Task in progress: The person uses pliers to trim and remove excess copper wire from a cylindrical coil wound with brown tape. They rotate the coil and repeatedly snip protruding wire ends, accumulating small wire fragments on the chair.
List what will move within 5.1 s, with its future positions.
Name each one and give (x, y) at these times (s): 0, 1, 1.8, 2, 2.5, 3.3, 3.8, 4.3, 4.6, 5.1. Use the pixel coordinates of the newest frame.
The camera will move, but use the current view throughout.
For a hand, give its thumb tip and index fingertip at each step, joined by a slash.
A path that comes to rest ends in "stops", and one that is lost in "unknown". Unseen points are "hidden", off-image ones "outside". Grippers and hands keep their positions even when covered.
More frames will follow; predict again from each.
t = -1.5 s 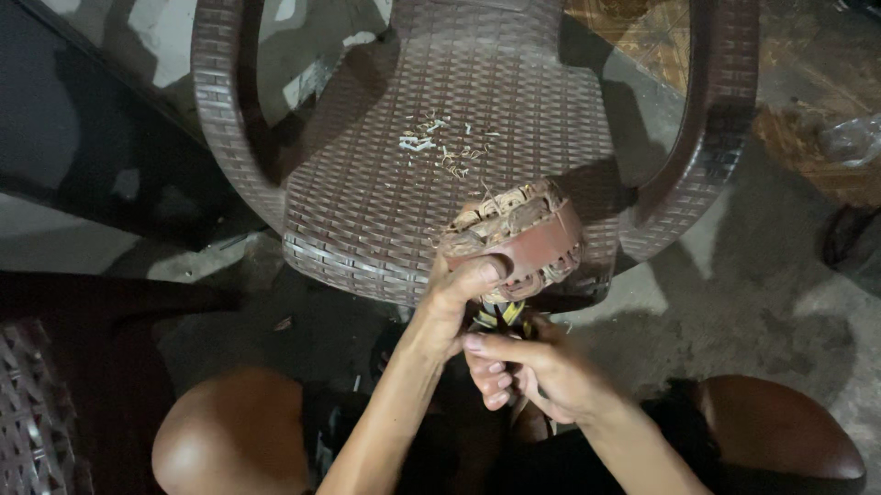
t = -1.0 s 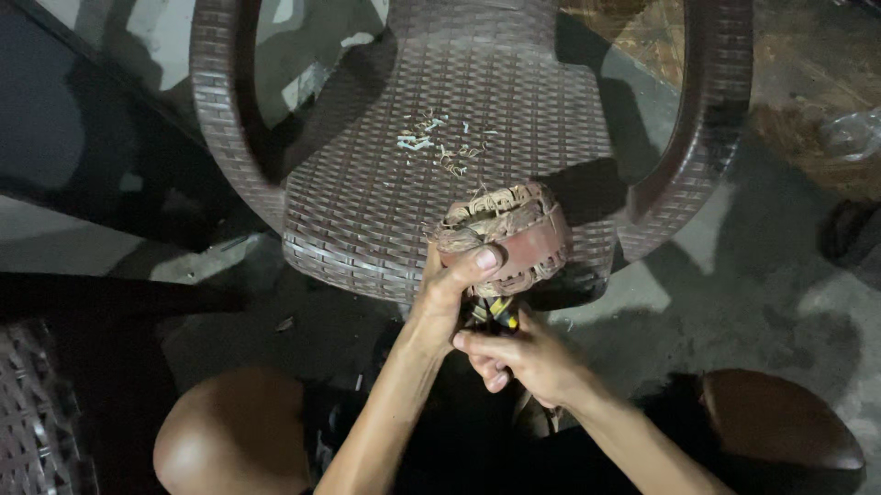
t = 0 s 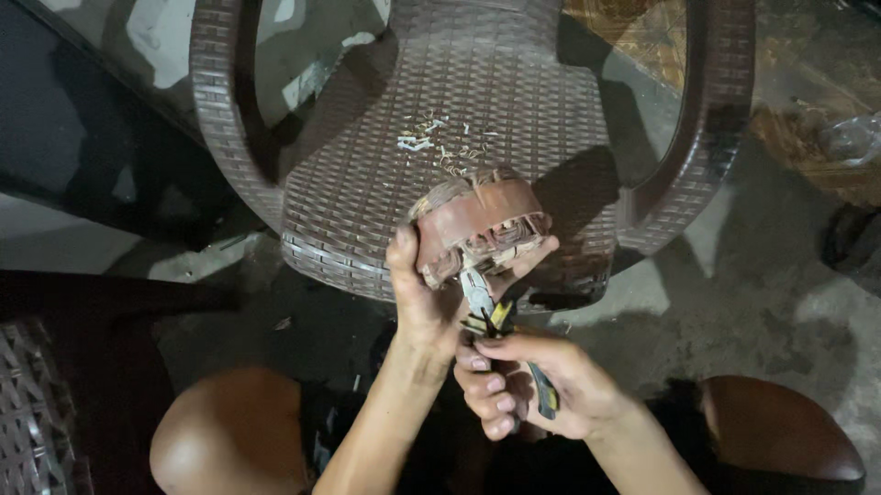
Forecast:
copper wire coil with brown band: (478, 224) (449, 220) (474, 220) (476, 226) (465, 221) (477, 218) (490, 250) (502, 273) (501, 284) (514, 279)
yellow and black needle-nose pliers: (490, 320) (542, 342) (529, 348) (521, 348) (511, 347) (499, 318) (501, 345) (506, 360) (505, 368) (504, 370)
left hand: (394, 231)/(488, 190) (339, 219)/(465, 174) (355, 215)/(505, 189) (357, 215)/(507, 193) (355, 221)/(482, 189) (382, 237)/(483, 198) (404, 247)/(490, 217) (410, 260)/(501, 231) (414, 262)/(502, 246) (416, 254)/(499, 234)
right hand: (487, 344)/(489, 366) (545, 377)/(535, 304) (538, 398)/(505, 331) (534, 393)/(515, 350) (507, 386)/(540, 298) (493, 332)/(515, 311) (481, 361)/(487, 332) (510, 415)/(507, 393) (519, 423)/(506, 394) (537, 425)/(511, 403)

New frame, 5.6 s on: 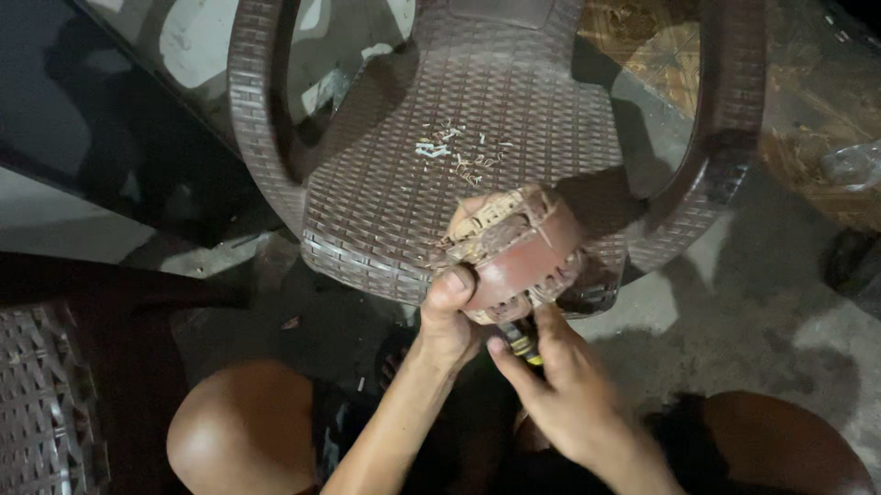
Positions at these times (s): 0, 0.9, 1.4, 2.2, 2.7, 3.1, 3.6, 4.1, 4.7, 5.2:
copper wire coil with brown band: (516, 254) (486, 264) (494, 246) (487, 250) (500, 257) (465, 235) (469, 231) (467, 221) (485, 227) (496, 241)
yellow and black needle-nose pliers: (522, 344) (496, 350) (498, 345) (491, 346) (514, 355) (532, 361) (548, 362) (556, 343) (549, 340) (544, 351)
left hand: (459, 282)/(498, 204) (411, 267)/(481, 231) (410, 241)/(480, 214) (410, 245)/(481, 220) (417, 232)/(510, 230) (370, 219)/(488, 197) (358, 233)/(486, 192) (368, 213)/(500, 192) (393, 215)/(490, 196) (394, 219)/(505, 202)
right hand: (494, 341)/(540, 288) (475, 393)/(490, 376) (488, 377)/(485, 378) (480, 378)/(489, 358) (532, 400)/(515, 393) (526, 411)/(533, 392) (528, 381)/(536, 321) (539, 353)/(568, 281) (529, 350)/(558, 281) (524, 372)/(528, 353)

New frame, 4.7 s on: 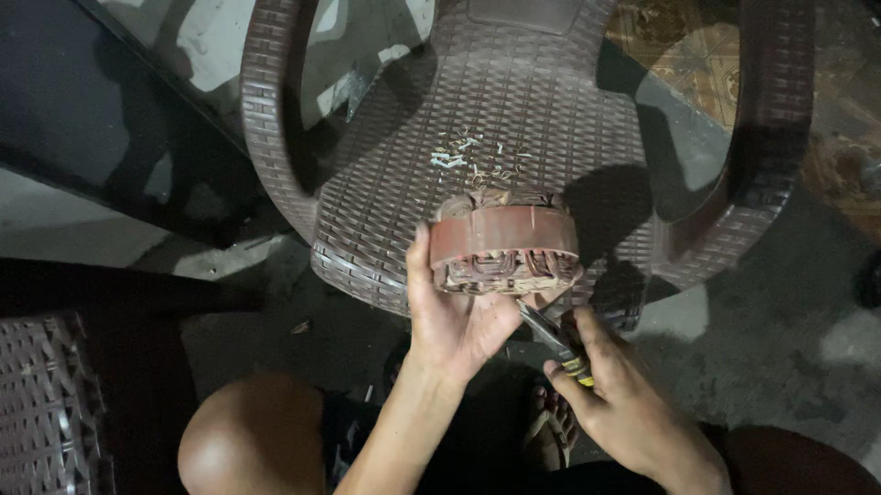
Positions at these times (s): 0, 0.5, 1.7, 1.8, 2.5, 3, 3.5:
copper wire coil with brown band: (504, 242) (515, 257) (504, 242) (505, 242) (504, 257) (541, 227) (579, 231)
yellow and black needle-nose pliers: (566, 356) (560, 367) (541, 358) (541, 358) (546, 387) (677, 340) (644, 279)
left hand: (411, 228)/(510, 209) (411, 232)/(526, 216) (397, 235)/(505, 205) (398, 239)/(496, 210) (376, 250)/(540, 211) (439, 232)/(542, 196) (513, 274)/(541, 233)
right hand: (545, 366)/(577, 295) (540, 389)/(544, 368) (514, 376)/(519, 382) (516, 376)/(524, 375) (536, 422)/(515, 412) (619, 328)/(616, 303) (605, 277)/(605, 270)

